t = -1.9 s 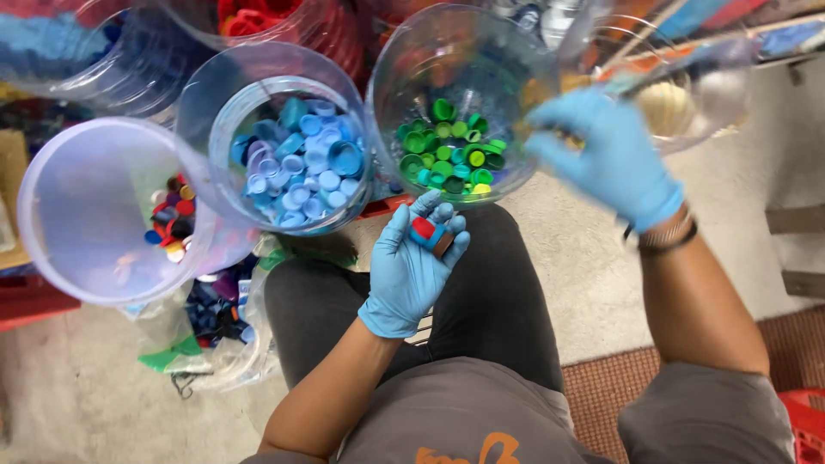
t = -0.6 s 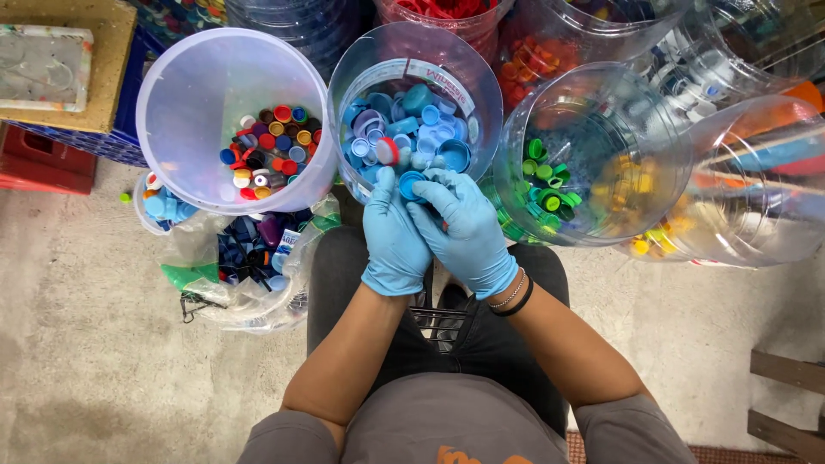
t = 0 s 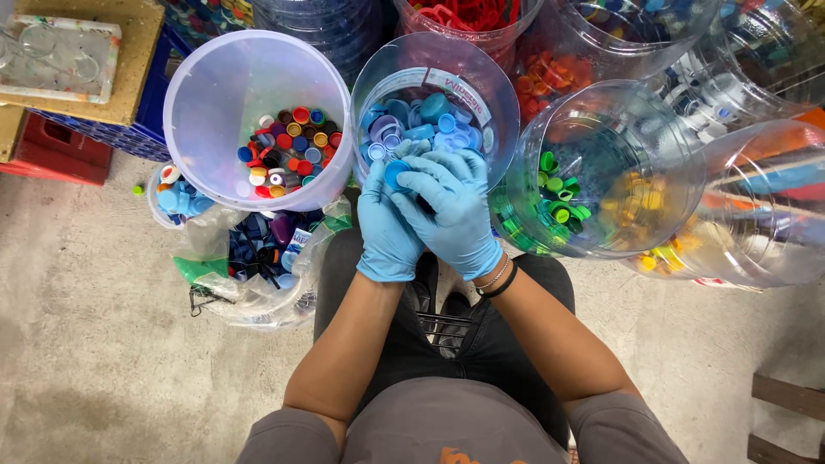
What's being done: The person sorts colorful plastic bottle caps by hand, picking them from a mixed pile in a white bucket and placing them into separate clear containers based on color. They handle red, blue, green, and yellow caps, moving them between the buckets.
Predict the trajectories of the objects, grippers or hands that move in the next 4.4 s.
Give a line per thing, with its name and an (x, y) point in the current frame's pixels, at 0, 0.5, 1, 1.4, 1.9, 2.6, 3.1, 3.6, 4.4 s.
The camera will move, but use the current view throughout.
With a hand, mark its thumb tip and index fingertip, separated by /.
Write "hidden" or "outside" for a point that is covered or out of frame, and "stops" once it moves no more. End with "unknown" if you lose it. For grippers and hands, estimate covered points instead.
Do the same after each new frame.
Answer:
red cap with pale liner: hidden hidden hidden hidden hidden (375, 141) (338, 182) (331, 185) (385, 162)
brown bottle cap: (387, 195) (307, 161) hidden hidden hidden hidden hidden hidden hidden
left hand: (379, 156)/(399, 144) (259, 124)/(286, 113) (238, 105)/(230, 83) (217, 162)/(219, 134) (217, 192)/(218, 167) (322, 182)/(327, 165) (334, 179)/(324, 155) (325, 181)/(327, 162) (378, 162)/(376, 140)
right hand: (395, 187)/(398, 171) (459, 143)/(463, 112) (417, 170)/(411, 172) (379, 176)/(373, 170) (377, 179)/(386, 177) (381, 140)/(364, 132) (337, 176)/(327, 169) (332, 190)/(320, 169) (383, 179)/(369, 148)

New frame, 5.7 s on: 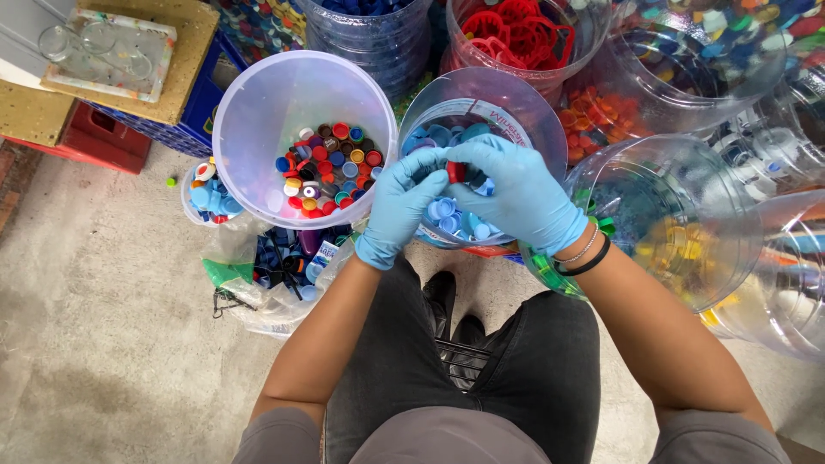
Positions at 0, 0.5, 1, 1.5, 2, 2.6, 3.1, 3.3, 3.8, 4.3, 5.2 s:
red cap with pale liner: (456, 171) (456, 173) (433, 162) (462, 109) hidden hidden hidden hidden hidden hidden hidden
left hand: (445, 170)/(450, 148) (449, 175)/(452, 148) (426, 168)/(425, 141) (419, 158)/(411, 141) (456, 180)/(461, 164) (331, 128)/(331, 121) (242, 95)/(232, 57) (246, 107)/(232, 69) (239, 104)/(227, 77) (238, 100)/(230, 79) (236, 92)/(237, 76)
right hand: (452, 184)/(443, 148) (454, 188)/(446, 147) (428, 175)/(425, 131) (461, 122)/(455, 91) (569, 39)/outside (507, 183)/(501, 160) (312, 132)/(318, 132) (283, 123)/(296, 124) (298, 135)/(320, 149) (247, 124)/(269, 137) (242, 125)/(266, 140)

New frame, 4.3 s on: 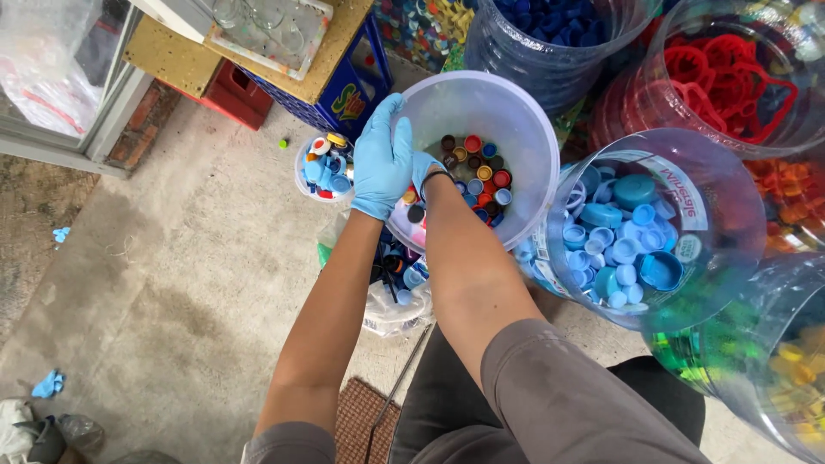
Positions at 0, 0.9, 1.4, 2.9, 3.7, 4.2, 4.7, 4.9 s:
handful of mixed bottle caps: hidden hidden (403, 150) (509, 228) (492, 205) (509, 214) (512, 242) (523, 246)
red bottle cap: hidden hidden hidden hidden (531, 155) (581, 188) (771, 212) outside
white bottle cap: hidden hidden hidden hidden hidden (528, 211) (531, 241) (542, 246)
left hand: (404, 122)/(400, 97) (402, 112)/(404, 93) (393, 122)/(400, 100) (474, 204)/(493, 184) (474, 179)/(489, 181) (495, 193)/(507, 175) (496, 221)/(514, 200) (505, 226)/(523, 208)
right hand: (385, 127)/(399, 140) (378, 125)/(392, 139) (387, 140)/(393, 134) (495, 250)/(505, 227) (517, 175)/(523, 158) (583, 198)/(579, 195) (776, 216)/(796, 193) outside

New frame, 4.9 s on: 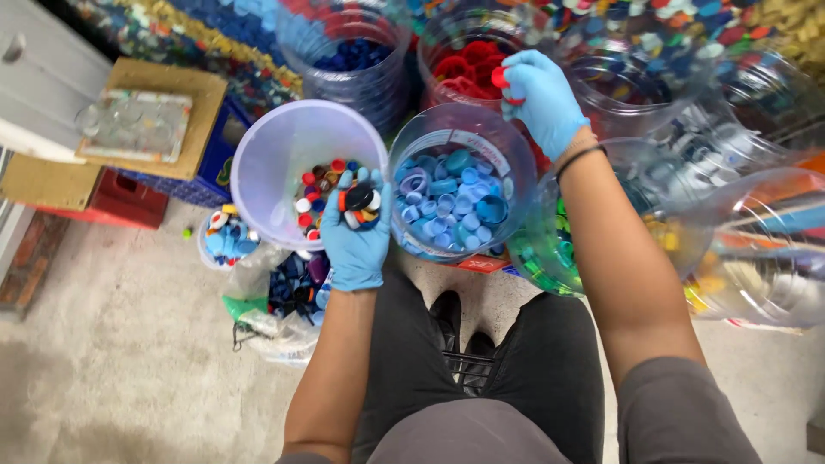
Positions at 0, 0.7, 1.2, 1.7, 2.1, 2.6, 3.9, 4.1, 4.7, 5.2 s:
handful of mixed bottle caps: (360, 205) (371, 209) (372, 206) (375, 216) (390, 218) (400, 224) (409, 224) (411, 221) (442, 215) (516, 219)
red bottle cap: (500, 77) (524, 58) hidden hidden hidden hidden hidden hidden hidden hidden
pale blue bottle cap: hidden hidden (531, 40) (504, 172) hidden hidden hidden hidden hidden hidden
white bottle cap: (374, 200) (385, 203) (387, 202) (390, 211) (405, 214) hidden hidden hidden (476, 208) hidden
gold bottle cap: hidden hidden hidden hidden hidden hidden hidden hidden (445, 222) (519, 230)
left hand: (339, 193)/(347, 176) (353, 195)/(360, 179) (350, 194)/(360, 176) (354, 197)/(363, 182) (369, 199)/(382, 182) (380, 202)/(394, 192) (394, 199)/(409, 187) (402, 199)/(411, 187) (421, 194)/(435, 185) (506, 199)/(515, 182)
right hand: (509, 81)/(502, 72) (523, 38)/(518, 39) (512, 54)/(511, 36) (478, 193)/(482, 171) (474, 200)/(481, 160) (402, 223)/(401, 196) (404, 248)/(398, 220) (410, 240)/(408, 215) (474, 211)/(478, 188) (769, 103)/(770, 108)

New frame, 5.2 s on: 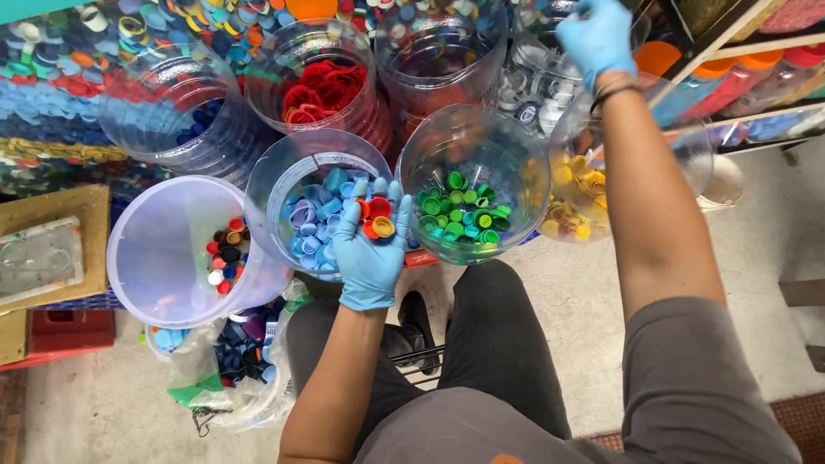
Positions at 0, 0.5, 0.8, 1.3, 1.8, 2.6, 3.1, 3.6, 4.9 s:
handful of mixed bottle caps: (376, 218) (383, 218) (367, 242) (368, 261) (444, 259) (448, 270) (388, 266) (339, 264) (309, 240)
gold bottle cap: (383, 227) (392, 228) (376, 251) (395, 247) hidden hidden hidden hidden hidden
red bottle cap: (379, 208) (389, 207) (373, 229) (373, 247) (453, 245) (459, 251) (391, 175) hidden hidden
pair of orange-red bottle caps: (366, 219) (375, 220) (361, 244) (361, 267) (436, 263) (441, 270) (383, 268) (336, 267) (304, 235)
dark blue bottle cap: hidden hidden hidden (379, 272) (453, 272) (460, 276) (398, 276) (351, 272) (323, 248)
left hand: (355, 204)/(363, 184) (358, 202)/(370, 182) (332, 214)/(357, 200) (342, 239)/(358, 224) (424, 235)/(446, 214) (427, 233)/(446, 221) (365, 237)/(382, 214) (314, 245)/(327, 214) (281, 212)/(291, 220)
right hand: (564, 27)/(566, 31) (510, 45)/(511, 29) (381, 258)/(381, 244) (399, 256)/(400, 252) (637, 159)/(639, 159) (463, 256)/(455, 231) (392, 184)/(385, 179) (300, 140)/(293, 138) (302, 254)/(293, 240)

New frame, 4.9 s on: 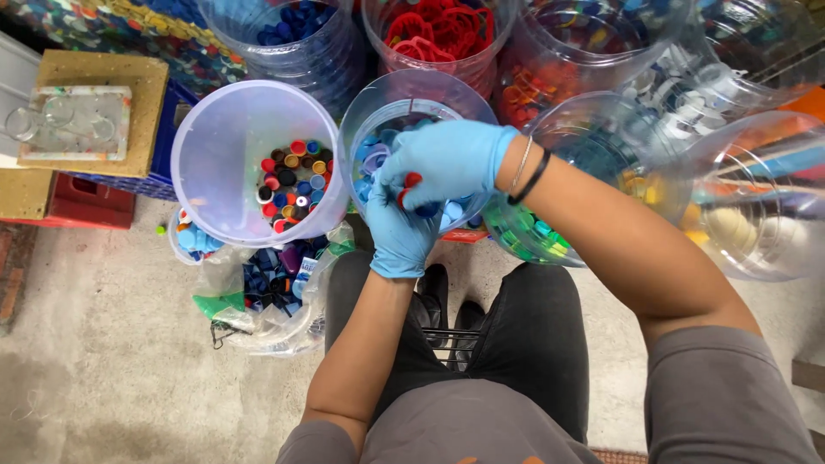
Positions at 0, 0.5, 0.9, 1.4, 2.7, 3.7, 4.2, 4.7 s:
translucent white bucket: (258, 164) (258, 164) (258, 164) (258, 164) (258, 164) (268, 190) (272, 186) (273, 185)
handful of mixed bottle caps: (412, 196) (444, 179) hidden hidden hidden hidden hidden hidden
pair of orange-red bottle caps: (407, 188) (443, 179) (535, 34) hidden hidden hidden hidden hidden
dark blue bottle cap: (427, 209) (443, 195) (454, 185) (443, 188) hidden hidden hidden hidden
left hand: (393, 156)/(401, 169) (430, 141)/(445, 143) (418, 152)/(458, 130) (405, 155)/(440, 132) (187, 205)/(145, 194) (214, 248)/(172, 238) (222, 245)/(180, 233) (219, 237)/(182, 228)
right hand: (400, 209)/(392, 190) (446, 172)/(434, 172) (541, 34)/(525, 32) (592, 4)/(587, 1) (362, 191)/(356, 180) (282, 214)/(292, 196) (266, 233)/(269, 220) (248, 236)/(247, 227)

